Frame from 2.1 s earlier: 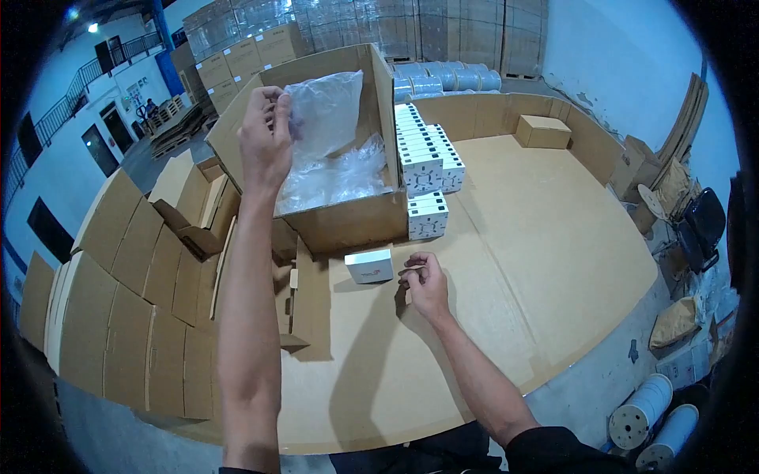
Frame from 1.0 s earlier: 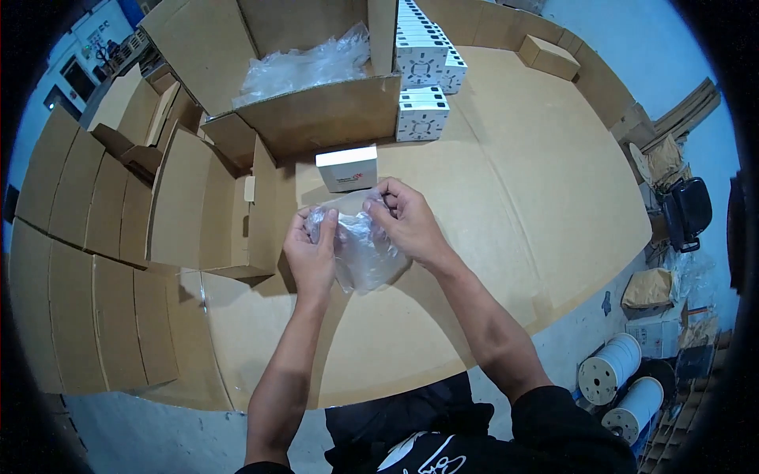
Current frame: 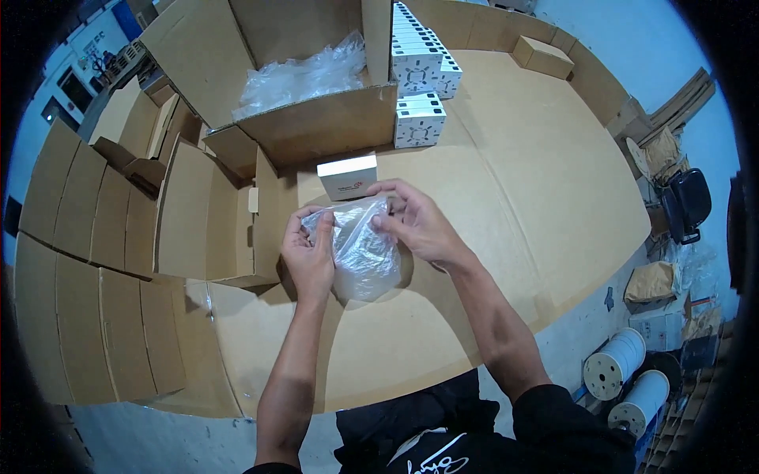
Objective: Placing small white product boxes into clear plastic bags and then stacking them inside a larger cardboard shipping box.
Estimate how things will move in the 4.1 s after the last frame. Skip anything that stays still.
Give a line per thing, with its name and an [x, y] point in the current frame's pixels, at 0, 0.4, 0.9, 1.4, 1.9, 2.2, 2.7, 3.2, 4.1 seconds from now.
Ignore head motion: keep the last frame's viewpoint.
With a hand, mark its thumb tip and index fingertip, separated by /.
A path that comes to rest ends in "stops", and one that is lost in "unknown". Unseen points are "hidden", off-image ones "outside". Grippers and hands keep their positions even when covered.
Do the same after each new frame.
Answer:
clear plastic bag: [359, 249] [357, 246] [359, 234] [365, 238] [366, 241] [366, 241] [363, 244] [363, 251] [360, 221]
left hand: [329, 213]/[322, 209] [320, 215]/[331, 209] [337, 223]/[336, 220] [350, 222]/[345, 217] [354, 223]/[346, 218] [354, 224]/[346, 218] [351, 223]/[341, 214] [356, 226]/[342, 213] [371, 243]/[350, 211]
right hand: [376, 223]/[367, 196] [379, 231]/[363, 227] [373, 215]/[372, 221] [374, 201]/[371, 190] [378, 205]/[377, 191] [378, 207]/[379, 197] [380, 216]/[383, 210] [366, 227]/[366, 215] [404, 151]/[387, 153]

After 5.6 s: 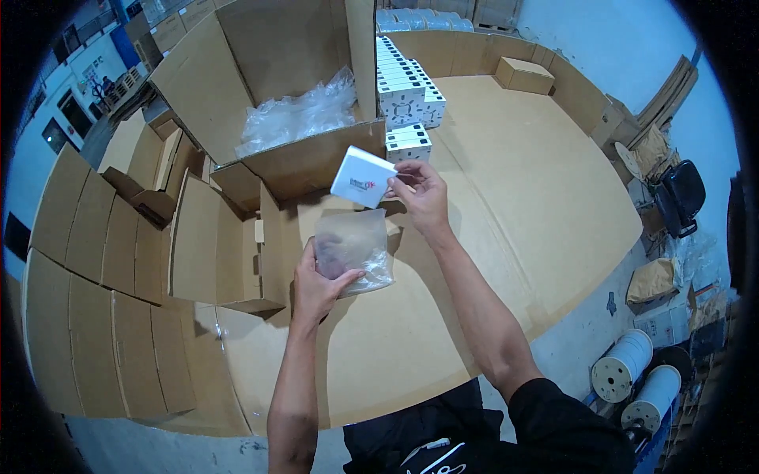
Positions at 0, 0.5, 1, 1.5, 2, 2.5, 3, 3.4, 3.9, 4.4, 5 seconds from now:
clear plastic bag: [353, 250] [346, 249] [343, 248] [344, 250] [346, 254] [350, 256] [339, 238] [339, 236] [346, 238] [345, 222] [341, 219]
small white product box: [362, 178] [356, 170] [355, 178] [352, 190] [352, 205] [348, 230] [334, 213] [334, 212] [340, 222] stops
left hand: [365, 270]/[340, 243] [359, 267]/[331, 240] [354, 265]/[327, 237] [355, 264]/[328, 237] [357, 267]/[331, 239] [350, 249]/[336, 235] [325, 220]/[323, 216] [325, 220]/[318, 214] [303, 220]/[306, 219] [300, 219]/[302, 216] [336, 224]/[319, 204]
right hand: [387, 183]/[390, 169] [385, 185]/[392, 177] [387, 189]/[393, 181] [385, 194]/[393, 186] [383, 201]/[391, 189] [367, 207]/[373, 200] [363, 208]/[362, 202] [364, 207]/[360, 205] [369, 202]/[366, 201] [380, 195]/[376, 191] [357, 222]/[354, 198]

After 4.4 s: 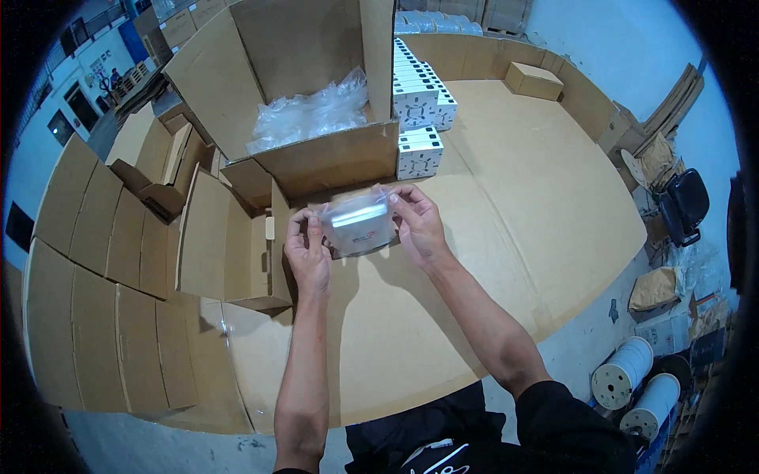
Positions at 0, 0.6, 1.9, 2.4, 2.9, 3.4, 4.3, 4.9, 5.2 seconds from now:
clear plastic bag: [357, 222] [353, 218] [357, 223] [357, 223] [362, 226] [359, 229] [330, 186] [244, 180] [243, 186]
small white product box: [359, 226] [355, 223] [361, 227] [359, 228] [365, 228] [359, 229] [333, 185] [246, 179] [245, 187]
left hand: [311, 217]/[314, 214] [348, 223]/[330, 202] [329, 208]/[322, 223] [332, 209]/[325, 217] [348, 224]/[347, 210] [354, 222]/[341, 205] [372, 298]/[354, 269] [372, 309]/[361, 286] [372, 308]/[362, 284]
right hand: [392, 195]/[388, 191] [368, 221]/[366, 198] [377, 203]/[378, 188] [375, 219]/[368, 208] [375, 219]/[368, 207] [377, 220]/[371, 209] [369, 183]/[364, 166] [277, 170]/[273, 154] [272, 177]/[267, 168]

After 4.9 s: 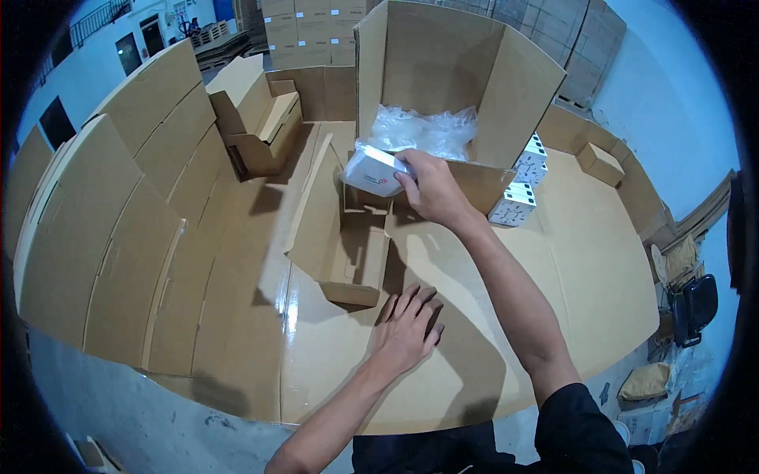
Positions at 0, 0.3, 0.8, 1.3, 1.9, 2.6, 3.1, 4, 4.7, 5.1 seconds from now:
clear plastic bag: [374, 171] [363, 176] [360, 190] [369, 187] stops
small white product box: [375, 171] [364, 177] [360, 191] [369, 190] stops
small white product box: hidden hidden hidden [538, 176] [538, 176] [529, 185] [547, 229] [471, 225] [466, 226] [472, 222]
left hand: [439, 328]/[436, 305] [439, 328]/[435, 304] [439, 328]/[435, 304] [429, 323]/[433, 300] [436, 251]/[436, 233] [434, 245]/[434, 229] [435, 247]/[434, 231] [437, 227]/[432, 221] [430, 238]/[427, 220] [438, 235]/[425, 208]
right hand: [399, 174]/[399, 158] [386, 178]/[383, 168] [382, 191]/[384, 187] [416, 218]/[416, 199] [536, 194]/[542, 176] [529, 197]/[529, 181] [547, 233]/[548, 223] [471, 248]/[470, 228] [467, 242]/[479, 219] [476, 248]/[480, 219]

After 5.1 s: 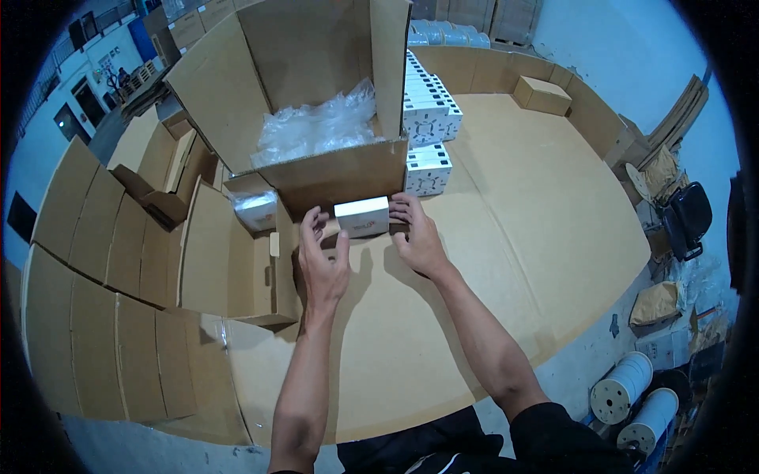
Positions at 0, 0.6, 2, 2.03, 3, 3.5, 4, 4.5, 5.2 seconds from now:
clear plastic bag: hidden hidden [366, 253] [370, 258] [376, 280] [374, 273] [369, 280] [356, 256] [364, 268]
left hand: [344, 233]/[323, 209] [324, 102]/[315, 94] [354, 256]/[354, 251] [357, 261]/[356, 255] [338, 247]/[341, 245] [329, 243]/[336, 246] [329, 247]/[337, 256] [341, 250]/[340, 246] [331, 246]/[337, 255]
right hand: [400, 230]/[395, 199] [405, 235]/[397, 208] [415, 225]/[397, 228] [410, 228]/[395, 231] [397, 241]/[398, 237] [397, 235]/[398, 230] [397, 262]/[377, 241] [383, 256]/[383, 262] [388, 246]/[389, 258]

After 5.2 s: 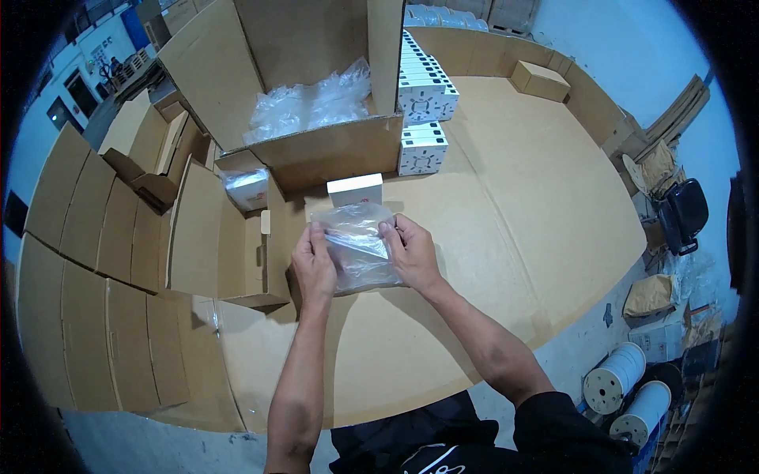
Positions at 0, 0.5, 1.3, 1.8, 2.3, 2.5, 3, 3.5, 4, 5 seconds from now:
small white product box: [355, 192] [355, 192] [355, 192] [355, 192] [355, 192] [355, 192] [355, 192] [355, 192] [356, 191] [362, 172]
clear plastic bag: [357, 248] [362, 256] [367, 262] [369, 261] [367, 252] [367, 252] [367, 251] [368, 239] stops
left hand: [324, 225]/[330, 234] [361, 260]/[343, 243] [368, 253]/[353, 236] [371, 254]/[357, 234] [382, 273]/[359, 234] [379, 272]/[356, 235] [379, 274]/[356, 232] [374, 270]/[353, 231] stops
right hand: [382, 225]/[383, 238] [398, 210]/[393, 214] [371, 233]/[368, 216] [370, 239]/[370, 227] [370, 231]/[370, 224] [366, 224]/[364, 224] [355, 225]/[350, 225] [416, 172]/[399, 168] [386, 202]/[377, 180] [407, 178]/[414, 169]

